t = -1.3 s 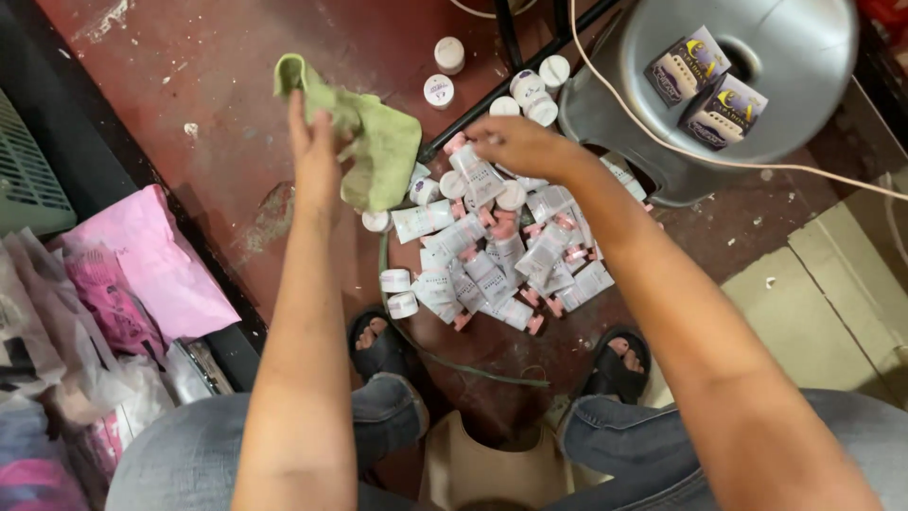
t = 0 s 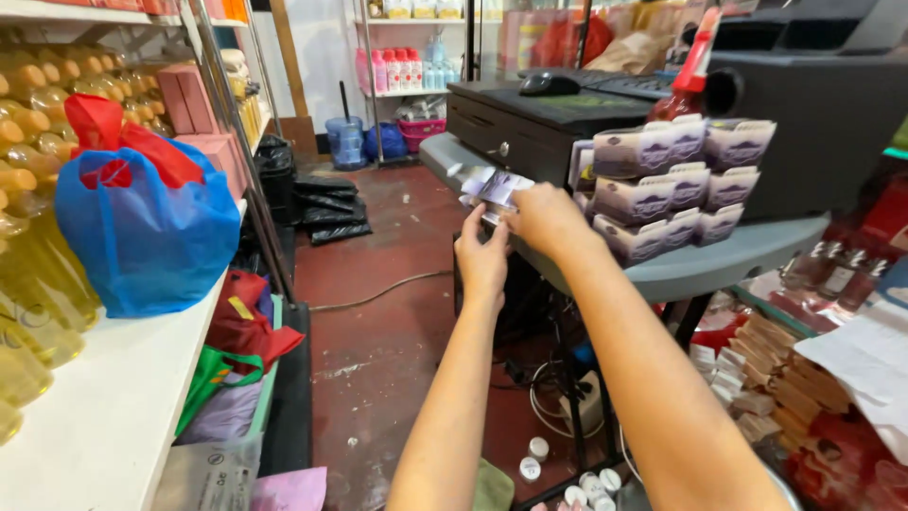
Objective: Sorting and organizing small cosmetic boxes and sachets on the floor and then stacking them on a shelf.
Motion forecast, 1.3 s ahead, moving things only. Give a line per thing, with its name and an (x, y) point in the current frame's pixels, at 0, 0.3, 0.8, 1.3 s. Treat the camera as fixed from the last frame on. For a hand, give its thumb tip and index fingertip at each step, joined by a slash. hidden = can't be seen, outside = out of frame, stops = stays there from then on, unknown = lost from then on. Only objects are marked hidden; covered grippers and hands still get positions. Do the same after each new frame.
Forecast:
flattened purple and white cream boxes: (492, 189) (490, 193) (476, 178) (480, 191)
left hand: (503, 223)/(481, 207) (507, 220)/(484, 207) (500, 210)/(477, 189) (483, 202)/(466, 192)
right hand: (512, 219)/(520, 213) (517, 218)/(517, 213) (514, 204)/(509, 193) (513, 233)/(509, 217)

